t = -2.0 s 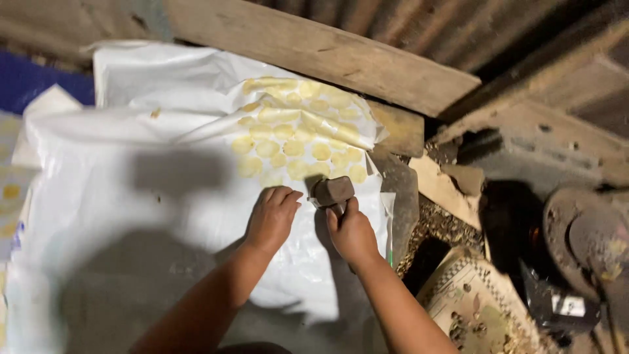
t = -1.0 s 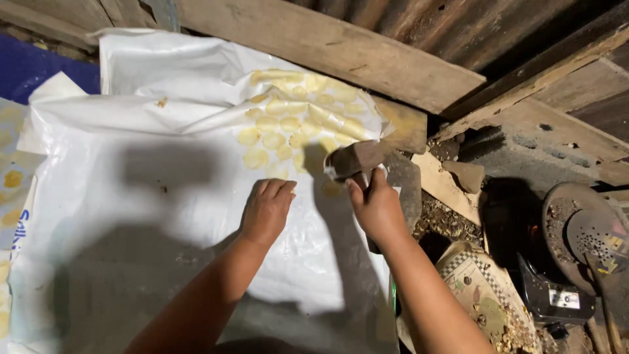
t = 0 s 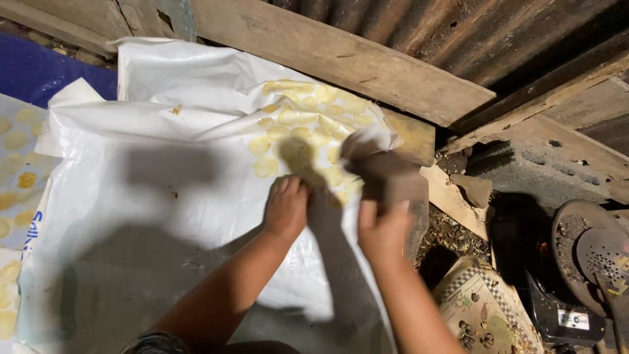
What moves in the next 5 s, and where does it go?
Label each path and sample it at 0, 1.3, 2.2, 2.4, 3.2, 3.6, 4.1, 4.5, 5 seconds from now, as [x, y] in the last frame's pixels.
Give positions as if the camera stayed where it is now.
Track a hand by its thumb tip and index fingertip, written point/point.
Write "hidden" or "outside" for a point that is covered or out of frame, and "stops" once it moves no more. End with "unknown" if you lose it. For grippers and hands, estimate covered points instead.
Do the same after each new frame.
metal mallet with brown handle: [385, 182] [354, 180] [323, 204] [334, 194] [328, 184] [328, 186] [305, 199] [350, 169] [306, 206]
left hand: [304, 197]/[306, 188] [289, 203]/[287, 194] [280, 203]/[284, 198] [281, 201]/[287, 192] [272, 197]/[269, 189] [274, 193]/[272, 189] [265, 191]/[267, 187] [285, 201]/[281, 197] [266, 193]/[266, 192]
right hand: [362, 196]/[357, 210] [339, 188]/[355, 189] [318, 212]/[335, 207] [325, 200]/[345, 194] [322, 196]/[339, 194] [318, 197]/[335, 192] [303, 216]/[317, 212] [330, 184]/[339, 199] [300, 224]/[319, 213]

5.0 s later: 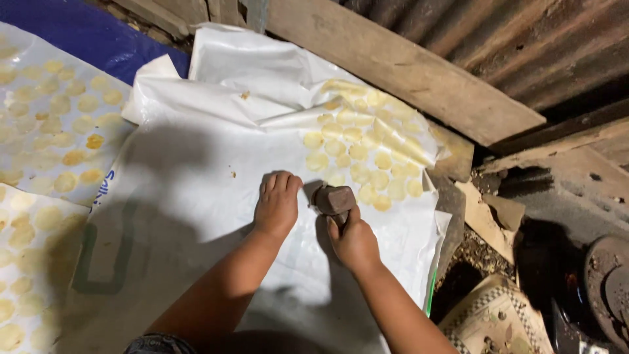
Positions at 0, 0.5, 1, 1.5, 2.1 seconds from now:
metal mallet with brown handle: [337, 207] [337, 203] [417, 137] [334, 174] [314, 192]
left hand: [299, 190]/[299, 189] [291, 198]/[295, 191] [314, 185]/[307, 168] [288, 188]/[295, 184] [280, 186]/[282, 172]
right hand: [330, 225]/[348, 216] [333, 219]/[350, 213] [386, 161]/[387, 161] [326, 186]/[341, 185] [313, 206]/[330, 201]

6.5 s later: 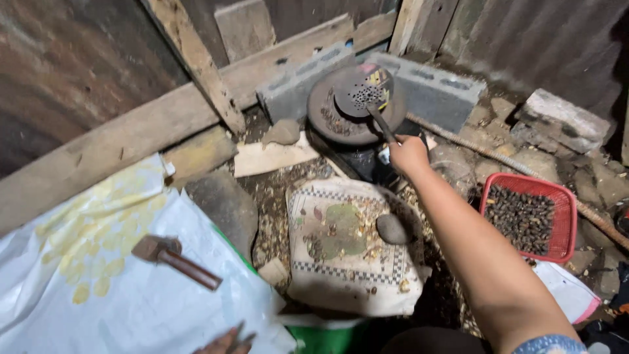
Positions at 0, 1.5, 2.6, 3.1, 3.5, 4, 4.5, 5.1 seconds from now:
round grey stone: [394, 229] [380, 218] [355, 226] [340, 223] [349, 216] [352, 229] [347, 217] [333, 227]
perforated skimmer with wooden handle: [375, 111] [345, 122] stops
left hand: [244, 352]/[250, 338] [344, 235]/[340, 232] [325, 230]/[323, 223] [332, 236]/[327, 220] [328, 232]/[329, 227] [337, 234]/[333, 229] [323, 232]/[324, 225] [323, 234]/[320, 222]
right hand: [393, 144]/[393, 142] [373, 218]/[373, 205] [353, 235]/[353, 220] [335, 232]/[335, 211] [345, 223]/[346, 207] [347, 238]/[348, 219] [342, 226]/[344, 209] [332, 236]/[328, 216]

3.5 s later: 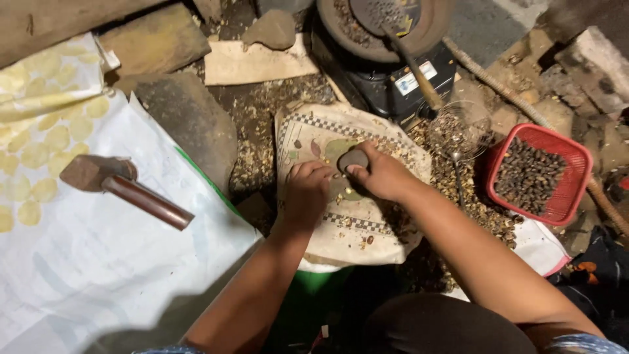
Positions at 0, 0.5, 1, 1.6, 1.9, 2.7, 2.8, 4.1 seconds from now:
round grey stone: [353, 162] [356, 178] [352, 164] [336, 173] [349, 154] [345, 164] [346, 159] [341, 176]
right hand: [353, 172]/[356, 153] [356, 190]/[359, 168] [351, 175]/[354, 155] [340, 187]/[337, 162] [349, 169]/[352, 148] [346, 176]/[350, 154] [345, 172]/[349, 151] [344, 192]/[343, 172]

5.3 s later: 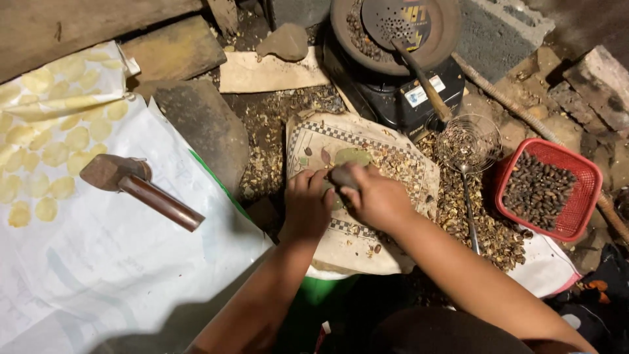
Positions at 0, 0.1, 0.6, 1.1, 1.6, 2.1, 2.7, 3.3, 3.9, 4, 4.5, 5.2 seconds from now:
round grey stone: [344, 177] [342, 177] [342, 173] [344, 175] [339, 176] [342, 181] [339, 176] [351, 167] [338, 170] [334, 179] [333, 172] [334, 170]
left hand: [335, 190]/[328, 173] [328, 188]/[327, 174] [326, 179]/[326, 174] [332, 187]/[325, 171] [326, 187]/[329, 183] [325, 191]/[324, 178] [328, 181]/[325, 180] [326, 186]/[330, 177] [326, 185]/[319, 171] [321, 186]/[320, 179] [325, 180]/[315, 171] [315, 197]/[310, 170]
right hand: [346, 190]/[348, 168] [346, 191]/[349, 169] [347, 190]/[347, 171] [345, 187]/[349, 163] [348, 192]/[348, 173] [347, 197]/[344, 170] [342, 195]/[346, 177] [350, 177]/[358, 159] [341, 182]/[345, 158] [338, 193]/[339, 171] [336, 186]/[340, 165] [334, 178]/[344, 165]

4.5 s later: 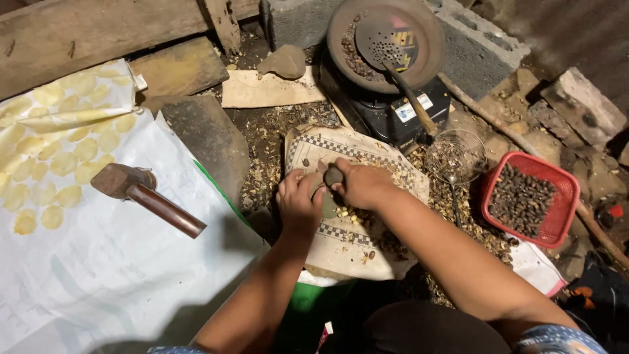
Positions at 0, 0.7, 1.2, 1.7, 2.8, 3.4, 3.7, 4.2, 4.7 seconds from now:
round grey stone: [333, 177] [335, 175] [353, 170] [388, 169] stops
left hand: [326, 186]/[316, 177] [317, 203]/[312, 176] [314, 202]/[311, 176] [347, 214]/[344, 207] [325, 202]/[332, 190] [369, 211]/[367, 210] [357, 202]/[356, 204] [327, 214]/[323, 210] [321, 220]/[328, 216]
right hand: [337, 191]/[340, 171] [335, 184]/[345, 171] [357, 182]/[359, 163] [355, 208]/[353, 204] [372, 222]/[370, 219] [387, 220]/[385, 216] [375, 218]/[377, 217] [377, 226]/[374, 225] [365, 215]/[368, 211]

